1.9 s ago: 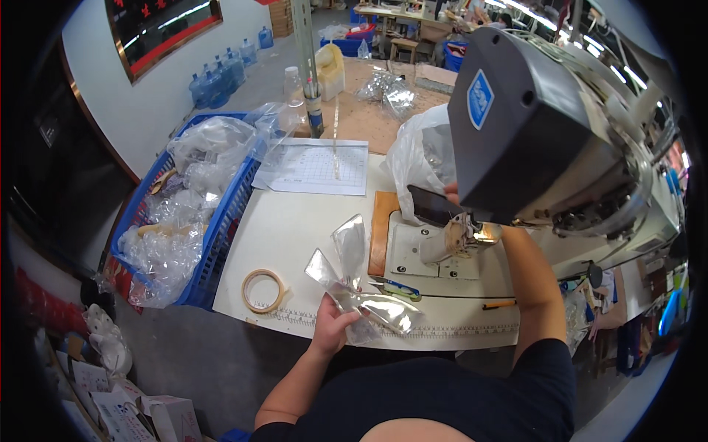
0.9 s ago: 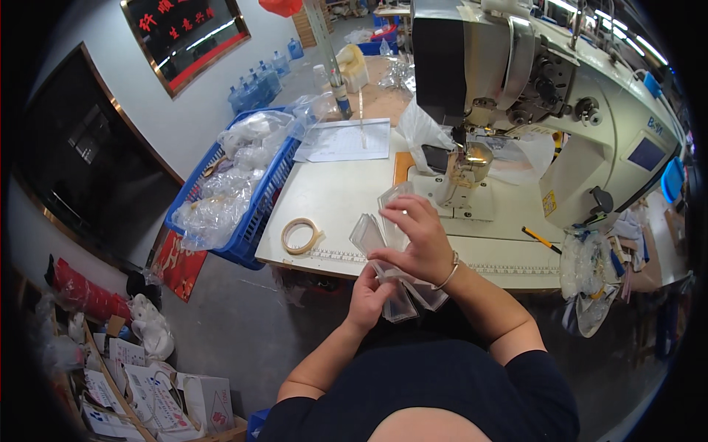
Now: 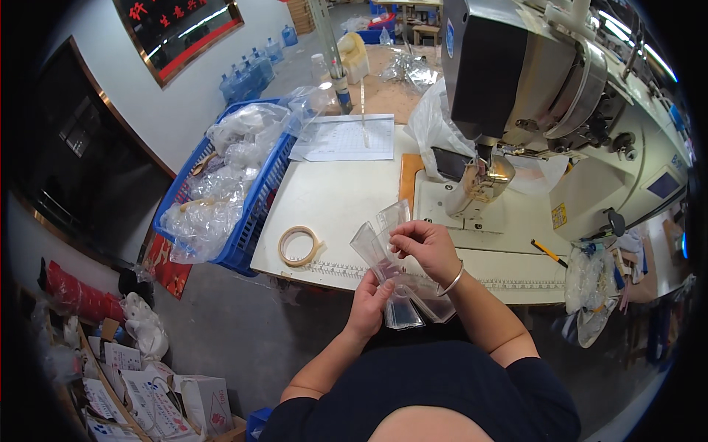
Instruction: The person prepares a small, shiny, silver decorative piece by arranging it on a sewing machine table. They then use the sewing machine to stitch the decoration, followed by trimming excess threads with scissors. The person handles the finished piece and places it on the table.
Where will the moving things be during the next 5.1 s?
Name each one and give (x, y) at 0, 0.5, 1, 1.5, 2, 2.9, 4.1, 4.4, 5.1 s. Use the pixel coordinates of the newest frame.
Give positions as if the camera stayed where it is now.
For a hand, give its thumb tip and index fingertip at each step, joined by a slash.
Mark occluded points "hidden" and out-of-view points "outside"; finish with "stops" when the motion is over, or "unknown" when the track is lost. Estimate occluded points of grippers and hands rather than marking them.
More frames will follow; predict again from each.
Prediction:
stack of clear X-shaped plastic pieces: (394, 271) (387, 272) (376, 268) (368, 261) (364, 245) (362, 242) stops
single clear plastic piece: (395, 249) (389, 259) (382, 272) (376, 274) (388, 245) (416, 235) (422, 270) (417, 266) (399, 257)
left hand: (390, 279)/(392, 263) (382, 278)/(388, 263) (373, 280)/(375, 257) (375, 275)/(366, 255) (360, 247)/(361, 237) (388, 276)/(381, 254) (406, 268)/(404, 260) (397, 271)/(396, 262) (378, 249)/(375, 233)
right hand: (394, 240)/(393, 236) (395, 260)/(394, 255) (396, 269)/(399, 246) (392, 287)/(392, 273) (402, 245)/(404, 243) (430, 238)/(434, 239) (441, 270)/(445, 263) (442, 269)/(445, 263) (427, 260)/(434, 256)

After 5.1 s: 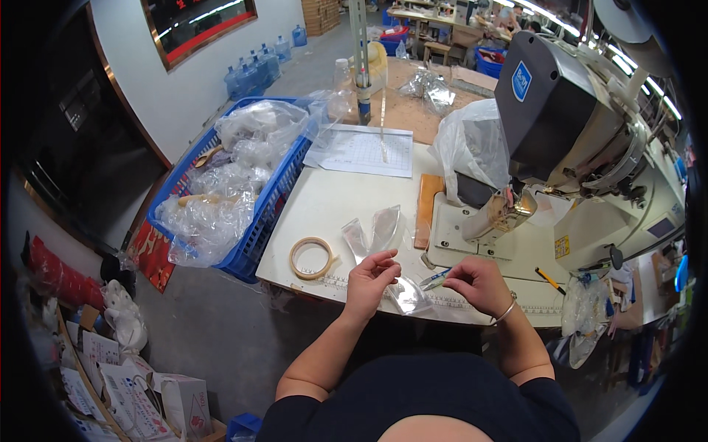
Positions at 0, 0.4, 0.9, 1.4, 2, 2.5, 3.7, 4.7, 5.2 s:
single clear plastic piece: (418, 278) (422, 278) (422, 274) (427, 272) (425, 277) (419, 273) (410, 275) (379, 272) (375, 269)
left hand: (398, 269)/(395, 252) (401, 269)/(399, 254) (400, 271)/(399, 267) (402, 272)/(400, 260) (401, 271)/(396, 250) (393, 267)/(388, 246) (385, 272)/(385, 259) (355, 265)/(353, 256) (353, 262)/(350, 247)
right hand: (447, 283)/(453, 280) (449, 283)/(451, 279) (451, 277)/(453, 274) (457, 274)/(460, 270) (454, 277)/(459, 273) (448, 272)/(450, 270) (441, 277)/(442, 275) (404, 278)/(408, 279) (405, 277)/(402, 273)

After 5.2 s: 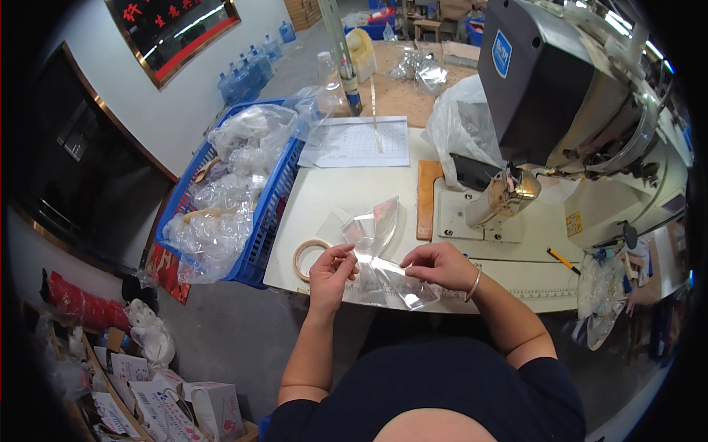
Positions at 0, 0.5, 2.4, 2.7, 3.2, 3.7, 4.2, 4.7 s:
stack of clear X-shaped plastic pieces: (372, 254) (372, 254) (372, 254) (372, 254) (384, 258) (366, 236) stops
single clear plastic piece: (378, 265) (385, 267) (377, 264) (380, 264) (377, 259) (367, 229) (405, 246) (404, 270)
blue and green thread snips: (444, 268) (444, 268) (444, 268) (444, 268) (444, 268) (440, 272) (538, 259) (538, 259)
left hand: (356, 260)/(352, 244) (365, 263)/(356, 247) (362, 263)/(356, 249) (361, 263)/(353, 250) (366, 261)/(362, 245) (352, 229)/(347, 229) (383, 248)/(387, 244) (393, 272)/(393, 268)
right hand: (409, 272)/(406, 267) (414, 277)/(411, 270) (595, 437)/(594, 428) (530, 394)/(537, 390) (386, 263)/(391, 244) (456, 283)/(449, 269) (460, 265)/(457, 251) (416, 266)/(415, 265)

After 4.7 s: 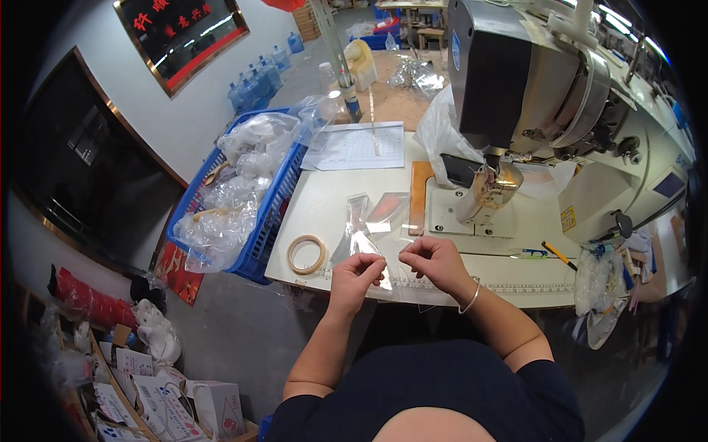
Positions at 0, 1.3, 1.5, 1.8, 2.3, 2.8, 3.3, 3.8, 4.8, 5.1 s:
single clear plastic piece: (393, 262) (405, 271) (423, 279) (417, 275) (427, 265) (432, 265) (435, 260) (431, 265) (450, 258) (451, 253)
blue and green thread snips: (531, 253) (531, 253) (531, 253) (531, 253) (531, 253) (531, 253) (531, 253) (531, 253) (531, 253) (538, 267)
clear bag of silver ornaments: hidden hidden hidden hidden hidden (510, 137) (510, 138) (515, 152) (528, 196) (528, 196)
left hand: (382, 264)/(382, 260) (391, 276)/(392, 276) (408, 276)/(410, 274) (407, 263)/(410, 260) (423, 277)/(428, 269) (425, 284)/(432, 274) (426, 283)/(432, 272) (423, 274)/(430, 266) (440, 258)/(445, 252) (436, 251)/(442, 245)
right hand: (403, 257)/(403, 257) (424, 263)/(423, 260) (431, 272)/(433, 266) (517, 204)/(517, 206) (493, 130)/(490, 128) (485, 122)/(481, 120) (489, 122)/(484, 118) (535, 153)/(528, 145) (535, 239)/(538, 231) (539, 282)/(541, 277)

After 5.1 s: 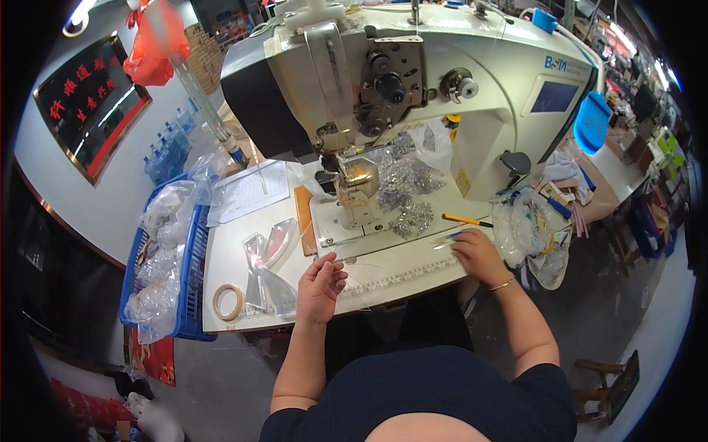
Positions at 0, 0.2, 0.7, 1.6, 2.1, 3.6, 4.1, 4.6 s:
single clear plastic piece: (343, 260) (345, 256) (336, 245) (359, 271) (358, 274) stops
blue and green thread snips: (448, 240) hidden hidden (466, 226) stops
silver rhinestone ornament: (412, 219) (412, 219) (459, 190) (359, 261) (358, 260) (355, 266) stops
left hand: (327, 263)/(333, 256) (332, 264)/(339, 254) (333, 264)/(337, 249) (349, 278)/(355, 271) (345, 282)/(349, 274) (342, 270)/(339, 267) (344, 271)/(339, 268) (346, 275)/(331, 266)
right hand: (455, 254)/(454, 248) (447, 230)/(453, 218) (452, 192)/(452, 178) (361, 247)/(364, 241) (368, 267)/(363, 246) (368, 274)/(359, 253) stops

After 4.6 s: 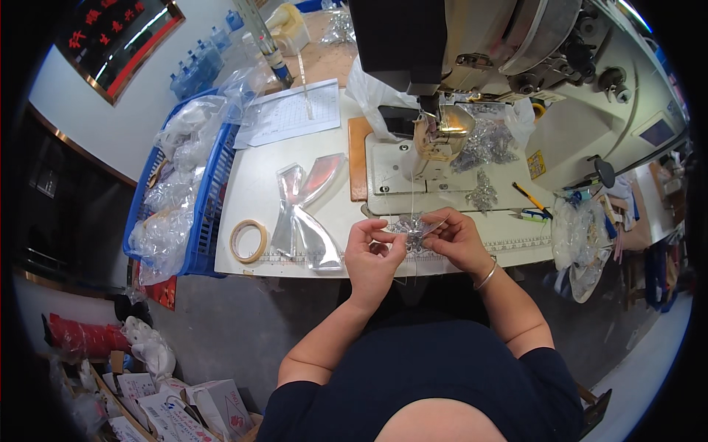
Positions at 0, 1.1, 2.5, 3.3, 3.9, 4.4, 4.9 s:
single clear plastic piece: (410, 239) (410, 240) (412, 242) (417, 246) stops
silver rhinestone ornament: (412, 231) (410, 232) (413, 233) (419, 250) stops
left hand: (401, 237)/(385, 223) (402, 237)/(384, 219) (404, 237)/(384, 220) (409, 239)/(415, 230) (416, 251)/(416, 236) (414, 249)/(412, 233) (413, 250)/(411, 234)
right hand: (427, 244)/(422, 219) (427, 245)/(425, 223) (418, 240)/(430, 225) (423, 243)/(427, 235) (432, 236)/(433, 212) (469, 210)/(439, 217) (471, 214)/(475, 194)

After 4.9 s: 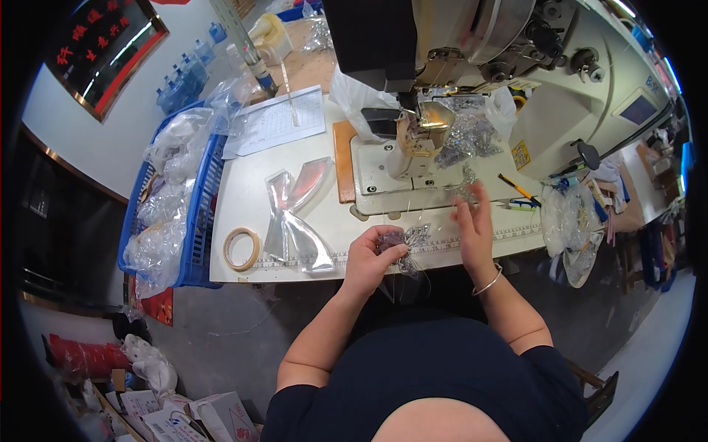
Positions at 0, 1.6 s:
silver rhinestone ornament: (408, 243) (409, 261)
left hand: (403, 247)/(400, 231) (409, 260)/(409, 248)
right hand: (457, 207)/(460, 188) (419, 243)/(419, 241)

